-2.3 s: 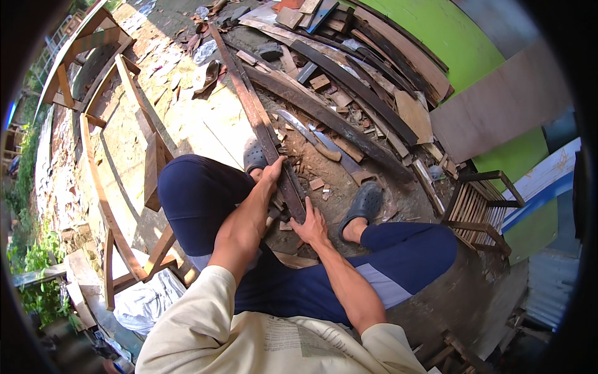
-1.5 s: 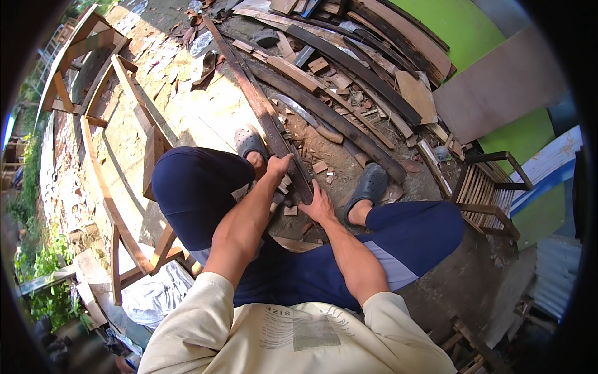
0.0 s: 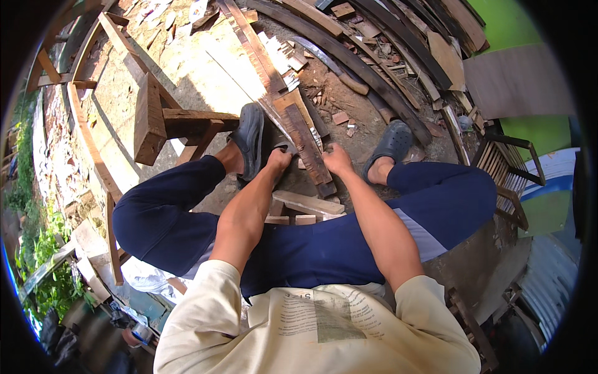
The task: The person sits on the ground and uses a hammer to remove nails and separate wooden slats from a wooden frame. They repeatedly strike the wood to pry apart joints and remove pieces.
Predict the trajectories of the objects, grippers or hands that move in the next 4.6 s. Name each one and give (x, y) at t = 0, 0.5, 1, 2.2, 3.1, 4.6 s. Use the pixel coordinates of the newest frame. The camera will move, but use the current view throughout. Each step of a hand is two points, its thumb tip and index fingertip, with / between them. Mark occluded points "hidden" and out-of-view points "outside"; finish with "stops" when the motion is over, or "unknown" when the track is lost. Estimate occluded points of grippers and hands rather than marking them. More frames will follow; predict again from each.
long dark wooden beam with attached slats: (268, 82) (268, 82) (267, 78) (261, 70) (268, 77) (277, 82)
claw hammer with wooden handle: (280, 157) (289, 162) (283, 176) (334, 153) (339, 161) (337, 162)
left hand: (291, 153)/(284, 152) (295, 169)/(285, 166) (293, 167)/(293, 175) (311, 149)/(305, 154) (303, 146)/(303, 152) (304, 146)/(311, 160)
right hand: (322, 153)/(330, 145) (331, 166)/(338, 160) (320, 159)/(327, 154) (323, 149)/(325, 155) (322, 169)/(343, 162) (325, 163)/(327, 163)

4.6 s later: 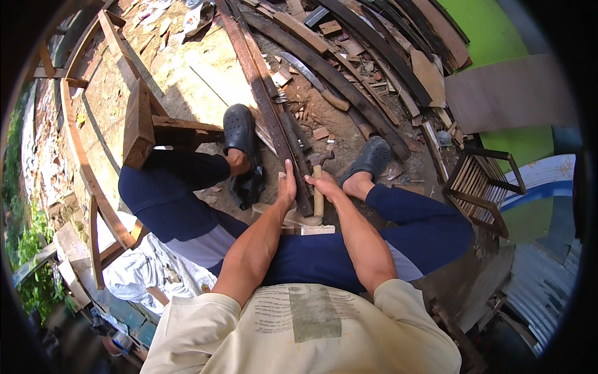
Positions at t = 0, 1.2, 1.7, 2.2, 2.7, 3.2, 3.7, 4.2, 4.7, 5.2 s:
long dark wooden beam with attached slats: (263, 95) (263, 87) (261, 86) (256, 89) (263, 89) (262, 96) (260, 97) (262, 98) (262, 97) (252, 102)
claw hammer with wooden handle: (318, 176) (327, 167) (317, 173) (327, 171) (336, 165) (326, 162) (318, 143) (306, 155) (308, 151) (313, 136)
left hand: (286, 159)/(292, 174) (288, 147)/(289, 157) (287, 146)/(293, 156) (268, 144)/(302, 146) (293, 141)/(289, 153) (278, 143)/(279, 159) (276, 154)/(278, 177) (281, 155)/(278, 176) (277, 156)/(280, 175) (271, 158)/(277, 177)
right hand: (305, 177)/(307, 177) (308, 179)/(332, 168) (304, 183)/(324, 173) (314, 170)/(313, 176) (323, 162)/(326, 171) (319, 166)/(330, 164) (316, 151)/(324, 137) (306, 163)/(312, 156) (303, 153)/(308, 148) (306, 135)/(313, 136)

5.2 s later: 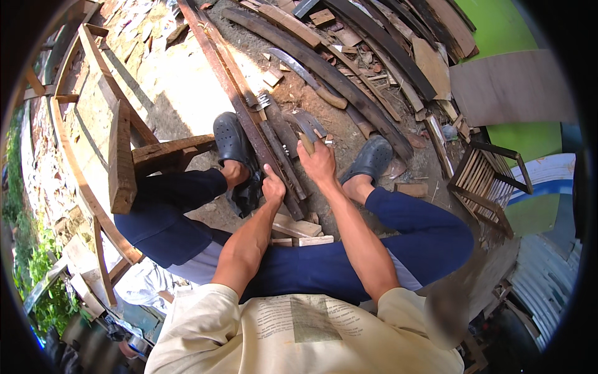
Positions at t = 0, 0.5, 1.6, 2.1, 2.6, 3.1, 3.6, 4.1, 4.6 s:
long dark wooden beam with attached slats: (242, 105) (252, 104) (241, 76) (243, 72) (144, 20) hidden (94, 172) (161, 177) (200, 175)
claw hammer with wooden handle: (307, 143) (316, 164) (323, 165) (339, 189) (312, 128) outside (230, 75) (297, 108) (323, 132)
left hand: (266, 163)/(275, 180) (278, 156)/(285, 171) (233, 83)/(246, 93) (243, 69)/(257, 76) (135, 8)/(153, 13) unknown
right hand: (299, 143)/(307, 142) (295, 176)/(316, 171) (312, 188)/(332, 173) (323, 203)/(343, 190) (293, 146)/(317, 134) (248, 28)/outside (233, 126)/(216, 30) (285, 107)/(295, 84) (329, 130)/(323, 116)

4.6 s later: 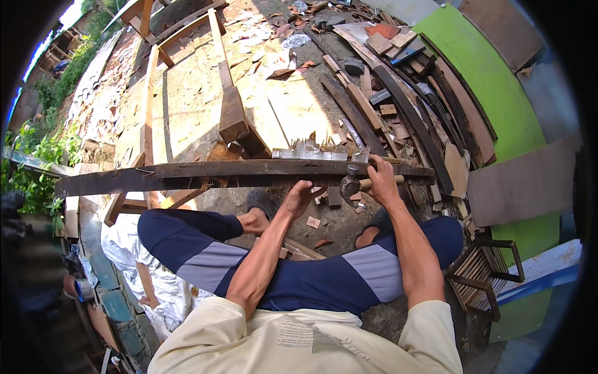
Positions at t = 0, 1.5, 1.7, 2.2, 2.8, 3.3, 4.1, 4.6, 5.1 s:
long dark wooden beam with attached slats: (266, 172) (291, 184) (294, 183) (289, 173) (298, 167) (307, 167) (313, 166) stops
claw hammer with wooden handle: (365, 184) (385, 195) (397, 197) (392, 187) (386, 196) (397, 194) (413, 159) (383, 199) (417, 163)
thin pale wood strip: hidden hidden hidden hidden hidden hidden (342, 179) (349, 195) (355, 189)
left hand: (310, 183)/(314, 182) (315, 179)/(298, 160) (311, 175)/(294, 160) (293, 181)/(286, 165) (293, 182)/(291, 157) (320, 153)/(301, 158) (324, 164)/(292, 166) (330, 165)/(304, 165) (326, 165)/(297, 166)
right hand: (369, 185)/(370, 172) (374, 197)/(386, 197) (385, 194)/(393, 203) (388, 173)/(387, 183) (384, 184)/(378, 196) (392, 187)/(396, 190) (405, 156)/(413, 159) (376, 195)/(382, 200) (408, 158)/(413, 160)

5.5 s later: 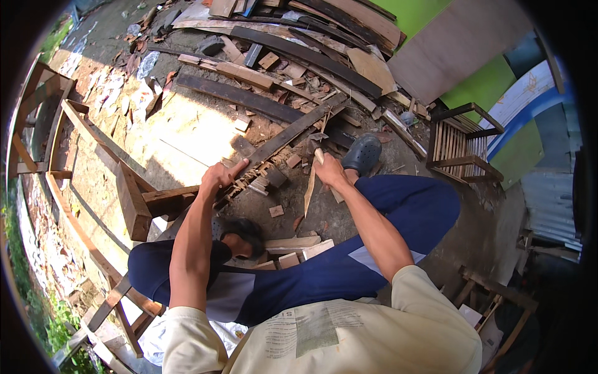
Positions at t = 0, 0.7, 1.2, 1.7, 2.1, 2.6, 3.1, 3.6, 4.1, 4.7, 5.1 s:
claw hammer with wooden handle: (320, 156) (317, 153) (325, 138) (354, 92) (319, 142) (314, 154) (328, 132) (362, 76) (338, 110) (339, 107) (318, 156)
thin pale wood strip: (310, 185) (302, 181) (309, 168) (307, 152) (305, 163) (305, 168) (306, 165) (307, 152) (311, 153) (313, 155) (313, 173)
left hand: (248, 162)/(223, 180) (250, 161)/(225, 180) (248, 161)/(225, 183) (245, 161)/(222, 182) (247, 158)/(224, 179) (250, 161)/(226, 182) (249, 160)/(228, 181) (248, 160)/(225, 180) (250, 158)/(228, 179) (249, 158)/(232, 178) (252, 158)/(234, 176)
right hand: (315, 159)/(323, 157) (315, 162)/(321, 155) (314, 142)/(321, 138) (331, 94)/(332, 97) (315, 145)/(319, 146) (307, 160)/(312, 155) (312, 134)/(317, 130) (337, 74)/(338, 75) (327, 115)/(329, 114) (326, 112)/(329, 111) (313, 163)/(317, 158)

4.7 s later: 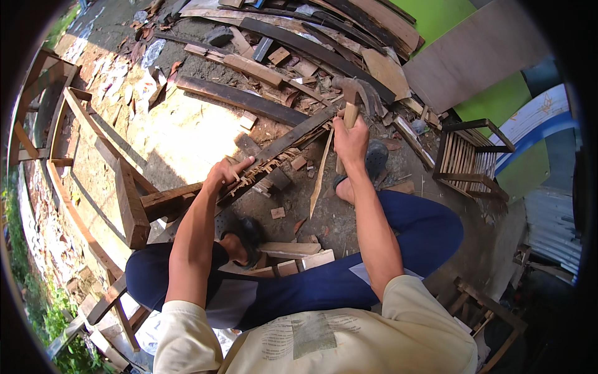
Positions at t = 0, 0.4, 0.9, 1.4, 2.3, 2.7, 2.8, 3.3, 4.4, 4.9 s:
claw hammer with wooden handle: (350, 115) (323, 160) (327, 146) (337, 148) (389, 111) (332, 145) (349, 121) (315, 165) (311, 171) (305, 182)
thin pale wood strip: (320, 176) (318, 195) (317, 196) (325, 194) (323, 183) (319, 212) stops
left hand: (252, 160)/(234, 178) (255, 160)/(236, 176) (244, 167)/(227, 171) (244, 162)/(231, 169) (241, 171)/(240, 161) (248, 161)/(227, 175) (249, 162)/(226, 175) (249, 160)/(229, 174) (251, 157)/(238, 171) (249, 160)/(233, 169)
right hand: (336, 119)/(339, 118) (318, 168)/(322, 163) (320, 147)/(325, 142) (328, 153)/(338, 148) (355, 103)/(349, 119) (325, 157)/(328, 162) (334, 133)/(336, 141) (313, 182)/(316, 185) (308, 176)/(322, 181) (307, 186)/(323, 186)

